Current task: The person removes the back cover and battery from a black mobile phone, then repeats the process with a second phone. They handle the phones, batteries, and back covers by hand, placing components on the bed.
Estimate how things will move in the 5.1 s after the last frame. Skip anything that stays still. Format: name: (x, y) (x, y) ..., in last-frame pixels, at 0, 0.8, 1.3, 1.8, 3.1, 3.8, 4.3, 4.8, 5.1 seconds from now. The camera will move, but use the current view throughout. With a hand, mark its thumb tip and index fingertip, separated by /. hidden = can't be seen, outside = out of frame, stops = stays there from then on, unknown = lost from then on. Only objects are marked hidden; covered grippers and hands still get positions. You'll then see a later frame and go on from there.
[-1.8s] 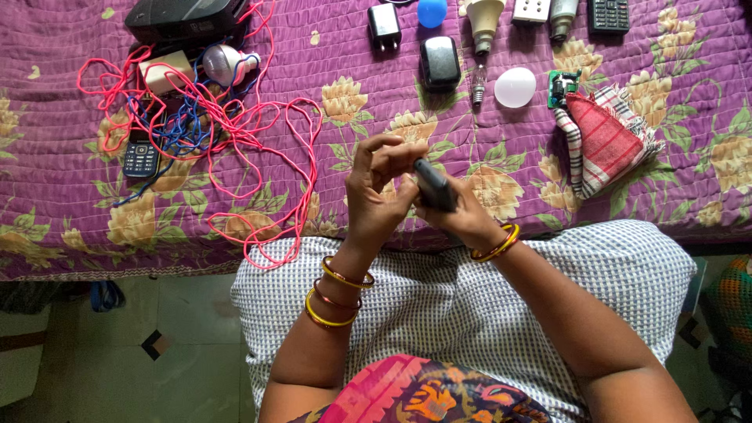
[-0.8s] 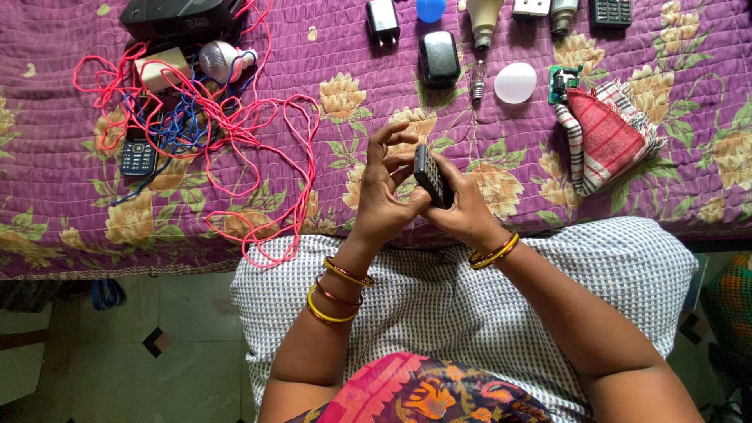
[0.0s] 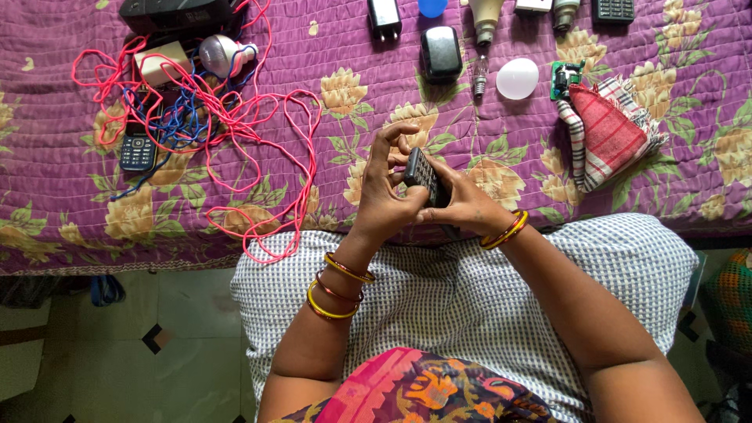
black keypad mobile phone: (425, 181) (439, 189) (435, 178) (426, 176) (446, 192) (453, 183) (430, 187) (341, 176) (352, 199)
black phone back cover: hidden hidden hidden hidden (446, 192) (436, 189) (430, 187) (341, 176) (352, 199)
left hand: (416, 188)/(413, 129) (422, 176)/(404, 123) (427, 186)/(414, 124) (424, 185)/(413, 127) (436, 186)/(423, 151) (458, 204)/(430, 156) (420, 162)/(443, 156) (277, 154)/(310, 138) (294, 171)/(329, 159)
right hand: (418, 219)/(417, 152) (437, 183)/(412, 155) (425, 200)/(426, 145) (419, 203)/(421, 143) (442, 195)/(420, 179) (443, 214)/(442, 166) (425, 204)/(418, 186) (399, 202)/(399, 186) (365, 222)/(367, 169)

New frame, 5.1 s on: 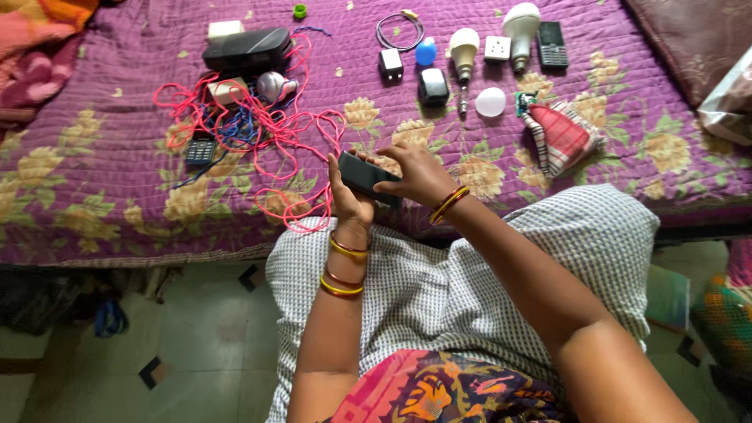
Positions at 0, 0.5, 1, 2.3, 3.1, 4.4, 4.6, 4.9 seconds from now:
black keypad mobile phone: (369, 179) (379, 168) (378, 146) (380, 140) (380, 141) (433, 145) (425, 145) (417, 148)
black phone back cover: (369, 179) (379, 168) (378, 146) (382, 140) (382, 141) hidden hidden hidden
left hand: (327, 158)/(352, 153) (330, 159)/(370, 142) (370, 133)/(387, 136) (403, 153)/(382, 131) (402, 157)/(384, 133) (410, 157)/(412, 151) (400, 154)/(401, 146) (424, 162)/(407, 140)
right hand: (379, 192)/(380, 154) (389, 188)/(384, 150) (403, 148)/(398, 135) (404, 164)/(400, 155) (405, 163)/(411, 151) (414, 146)/(419, 114) (405, 153)/(408, 119) (405, 169)/(398, 129)

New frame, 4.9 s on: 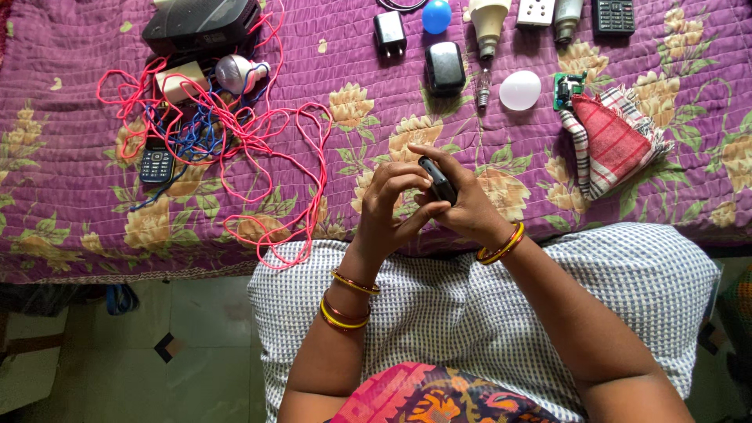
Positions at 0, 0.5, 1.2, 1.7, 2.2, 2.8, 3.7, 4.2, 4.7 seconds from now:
black keypad mobile phone: (438, 182) (421, 177) (424, 148) (442, 137) (445, 148) (432, 142) (444, 140) (445, 141) (451, 145)
black phone back cover: hidden hidden (424, 148) (442, 137) (445, 148) (432, 142) (444, 140) (445, 141) (451, 145)
left hand: (447, 206)/(424, 180) (426, 178)/(402, 135) (387, 154)/(381, 150) (429, 183)/(419, 169) (444, 199)/(435, 169) (411, 166)/(426, 163) (427, 189)/(426, 153) (424, 182)/(428, 157) (419, 180)/(424, 159)
right hand: (421, 203)/(412, 148) (414, 202)/(424, 125) (458, 139)/(445, 139) (460, 136)/(456, 108) (440, 155)/(441, 124) (443, 156)/(442, 118) (470, 131)/(435, 131) (469, 131)/(436, 129) (467, 140)/(456, 116)

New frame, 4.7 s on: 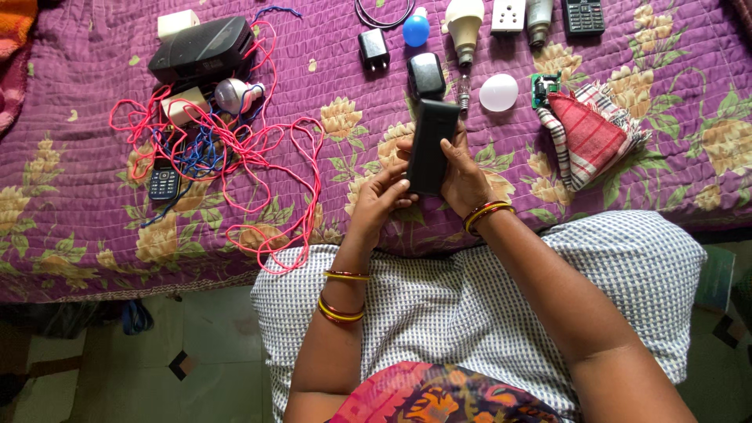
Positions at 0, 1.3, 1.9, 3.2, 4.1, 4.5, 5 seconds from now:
black keypad mobile phone: (432, 148) (426, 149) (420, 153) (446, 164) (450, 162) (450, 161) (442, 163)
black phone back cover: (432, 148) (426, 149) (420, 153) (446, 164) (450, 162) (450, 161) (442, 163)
left hand: (406, 183)/(411, 163) (439, 192)/(409, 152) (441, 188)/(405, 153) (448, 200)/(408, 161) (441, 205)/(403, 158) stops
right hand: (443, 141)/(434, 120) (427, 158)/(430, 123) (427, 159)/(418, 131) (427, 154)/(426, 148) (434, 150)/(434, 146) (428, 157)/(435, 145) (433, 153)/(426, 149)

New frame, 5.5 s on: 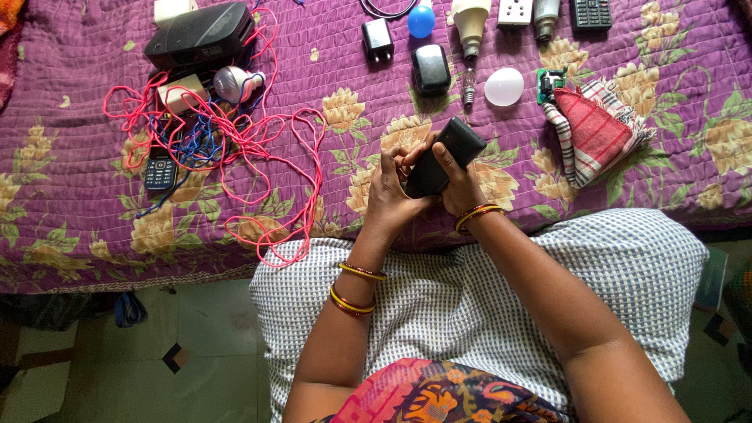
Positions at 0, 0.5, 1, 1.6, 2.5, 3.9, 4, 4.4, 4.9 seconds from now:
black keypad mobile phone: (444, 159) (442, 159) (445, 157) (451, 156) (439, 173) (464, 146) (451, 156) (417, 161) (409, 156)
black phone back cover: (444, 159) (441, 159) (443, 158) (449, 157) (440, 167) (398, 138) stops
left hand: (439, 194)/(405, 152) (441, 195)/(404, 154) (443, 190)/(406, 153) (439, 207)/(421, 153) (437, 194)/(438, 171) (408, 163)/(425, 158) (415, 168)/(446, 170) (385, 161)/(431, 151) (361, 170)/(413, 143)
right hand: (436, 146)/(428, 146) (429, 146)/(424, 149) (432, 144)/(425, 148) (455, 123)/(435, 138) (466, 121)/(428, 150) (485, 108)/(448, 111) (462, 122)/(436, 125) (486, 220)/(491, 187) (477, 254)/(481, 230)

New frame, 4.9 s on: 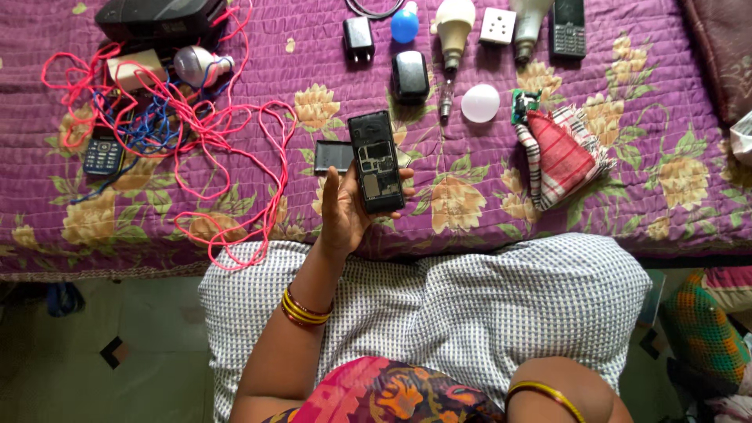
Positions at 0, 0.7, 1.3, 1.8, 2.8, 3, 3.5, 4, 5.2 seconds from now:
black keypad mobile phone: (376, 162) (313, 142) (366, 153) (381, 159) (372, 159) (378, 163) (381, 161) (361, 155) (373, 158)
small folded paper piece: (402, 159) (402, 159) (427, 135) (382, 156) (370, 159) (376, 166) (377, 168) (418, 162) (376, 179)
left hand: (324, 172)/(383, 148) (267, 163)/(318, 126) (321, 168)/(372, 135) (347, 167)/(381, 148) (362, 168)/(377, 149) (364, 170)/(379, 153) (354, 166)/(379, 149) (333, 160)/(374, 147) (355, 171)/(369, 148)
right hand: (435, 274)/(441, 250) (400, 165)/(414, 145) (431, 142)/(443, 132) (389, 176)/(391, 175) (398, 156)/(401, 150) (380, 181)/(387, 162) (380, 180)/(387, 158) (425, 151)/(429, 151) (394, 175)/(385, 172)

